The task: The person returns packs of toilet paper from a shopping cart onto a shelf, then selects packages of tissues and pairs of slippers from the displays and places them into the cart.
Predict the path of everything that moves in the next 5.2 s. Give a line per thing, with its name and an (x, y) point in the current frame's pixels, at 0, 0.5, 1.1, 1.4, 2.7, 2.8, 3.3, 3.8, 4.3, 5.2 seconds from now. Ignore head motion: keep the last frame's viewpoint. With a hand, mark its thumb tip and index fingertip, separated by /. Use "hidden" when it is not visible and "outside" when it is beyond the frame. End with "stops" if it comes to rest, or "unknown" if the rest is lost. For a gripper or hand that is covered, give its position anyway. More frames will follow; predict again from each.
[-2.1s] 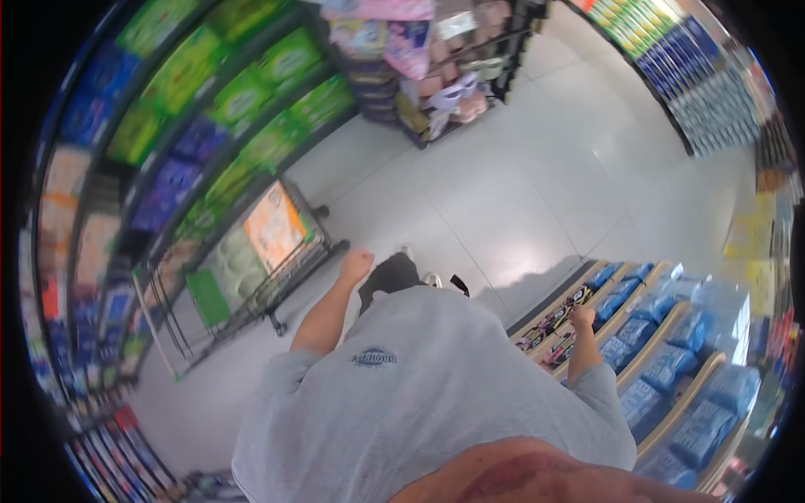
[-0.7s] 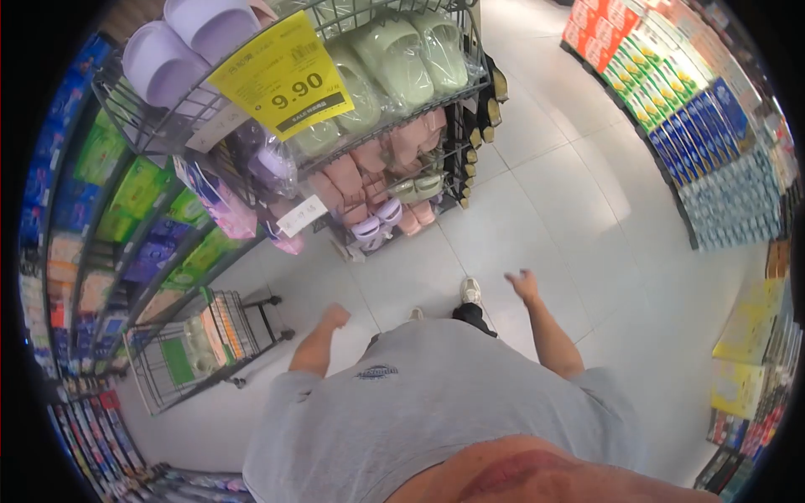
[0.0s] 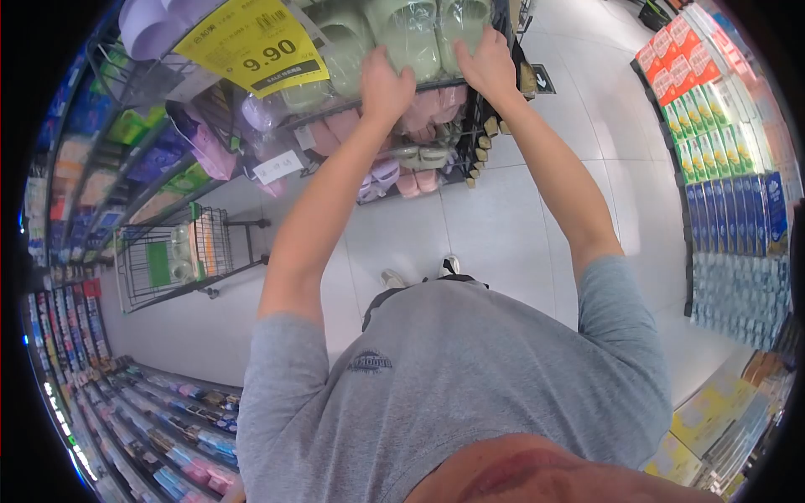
bagged pair of pale green slippers: (431, 31) (426, 30) (435, 79) (429, 154) (204, 325) (194, 319) (157, 286) (158, 268) (163, 249) (173, 241)
left hand: (408, 64)/(382, 48) (403, 47)/(385, 57) (394, 98)/(396, 93) (389, 210)/(382, 187) (201, 352)/(205, 347) (191, 344)/(195, 340) (151, 305)/(155, 302) (148, 284)/(154, 282) (162, 261)/(166, 262) (166, 260)/(166, 260)
right hand: (455, 44)/(487, 26) (465, 38)/(494, 32) (484, 90)/(507, 85) (470, 188)/(469, 166) (195, 319)/(198, 315) (184, 311)/(188, 309) (149, 270)/(153, 269) (150, 254)/(156, 255) (156, 238)/(160, 232) (176, 262)/(177, 256)

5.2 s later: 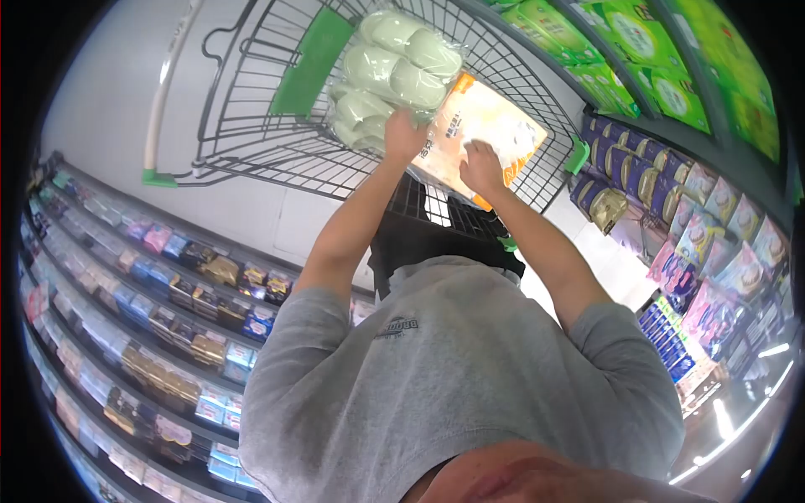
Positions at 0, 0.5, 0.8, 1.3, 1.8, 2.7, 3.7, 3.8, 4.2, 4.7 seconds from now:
bagged pair of pale green slippers: (706, 306) (706, 306) (706, 306) (706, 306) (706, 306) (706, 306) (712, 308) (712, 312) (703, 330) (654, 333)
left hand: (424, 122)/(412, 113) (494, 227)/(493, 214) (523, 272)/(520, 268) (475, 292)/(468, 294) (573, 304)/(570, 302) (662, 337)/(671, 330) (707, 320)/(710, 311) (707, 320)/(710, 313) (696, 348)/(698, 337) (647, 356)/(651, 343)
right hand: (465, 161)/(468, 147) (534, 213)/(535, 204) (557, 278)/(557, 271) (498, 365)/(496, 366) (546, 349)/(544, 346) (643, 334)/(643, 330) (707, 334)/(710, 325) (707, 340)/(709, 332) (696, 351)/(697, 344) (649, 356)/(652, 344)

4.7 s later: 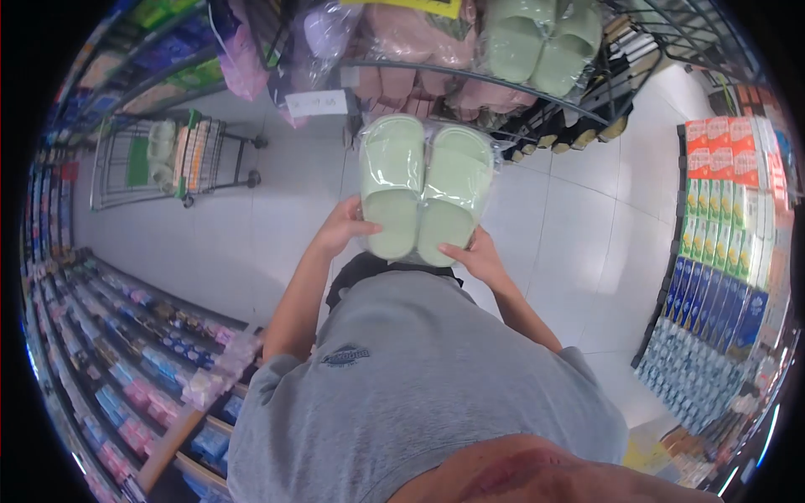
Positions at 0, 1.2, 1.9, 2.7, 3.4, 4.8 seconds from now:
bagged pair of pale green slippers: (425, 189) (175, 250) (133, 181) (147, 179) stops
left hand: (380, 229)/(384, 198) (177, 281)/(178, 270) (131, 202)/(136, 200) (160, 188)/(164, 193) (161, 185)/(167, 187) (150, 223)/(154, 223)
right hand: (444, 244)/(452, 216) (185, 244)/(189, 229) (137, 167)/(143, 160) (138, 167)/(140, 158) (147, 170)/(147, 161) (43, 286)/(48, 284)

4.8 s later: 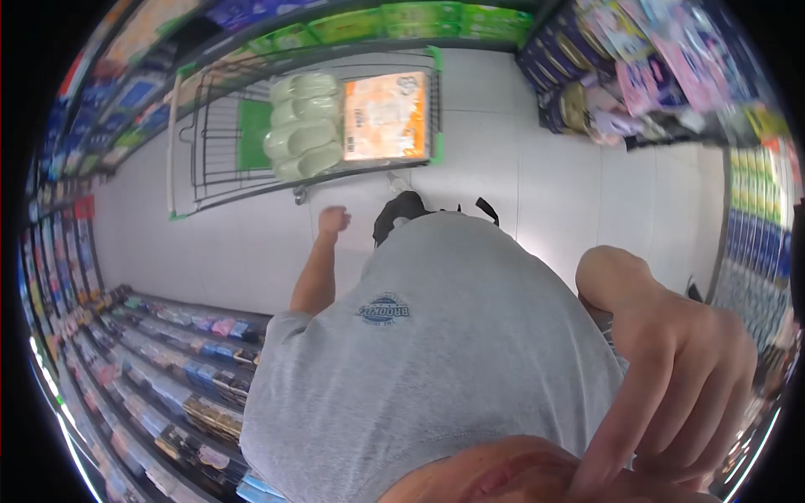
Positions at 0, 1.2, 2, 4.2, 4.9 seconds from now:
left hand: (343, 208)/(346, 209) (544, 200)/(540, 202) (702, 178)/(698, 176) unknown
right hand: (660, 459)/(684, 394) (702, 262)/(698, 262) (712, 223)/(709, 218) unknown

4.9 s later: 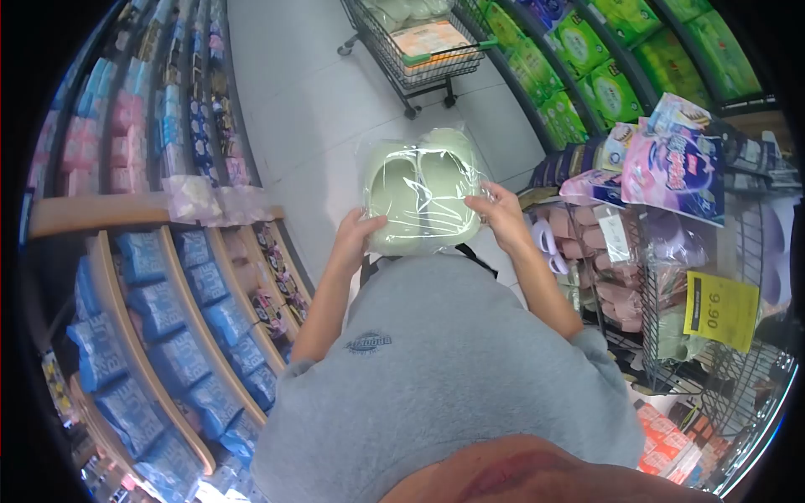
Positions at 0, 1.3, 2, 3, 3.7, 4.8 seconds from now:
bagged pair of pale green slippers: (423, 192) outside outside outside stops
wire shopping cart with green trim: (415, 35) (415, 35) (415, 35) (415, 35) (415, 35) outside
left hand: (384, 217)/(380, 207) outside outside outside (391, 2)/(390, 5) (398, 43)/(391, 56)
right hand: (471, 198)/(472, 181) outside outside outside (419, 19)/(421, 22) (362, 146)/(364, 150)

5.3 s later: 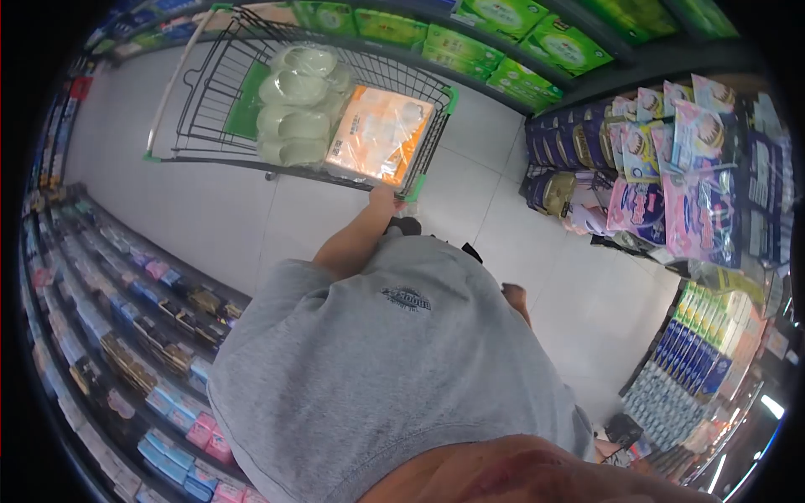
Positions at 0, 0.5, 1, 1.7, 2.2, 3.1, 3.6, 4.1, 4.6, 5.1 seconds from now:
wire shopping cart with green trim: (308, 111) (301, 94) (290, 83) (295, 58) stops
green multipack of tissues: hidden hidden hidden hidden hidden hidden hidden outside (311, 23) (314, 75)
left hand: (390, 181)/(395, 184) (383, 154)/(389, 159) (338, 138)/(350, 151) (335, 143)/(331, 149) outside unknown
right hand: (501, 283)/(500, 284) (510, 190)/(507, 191) (506, 163)/(509, 169) (496, 77)/(495, 78) (528, 5)/(526, 5) unknown

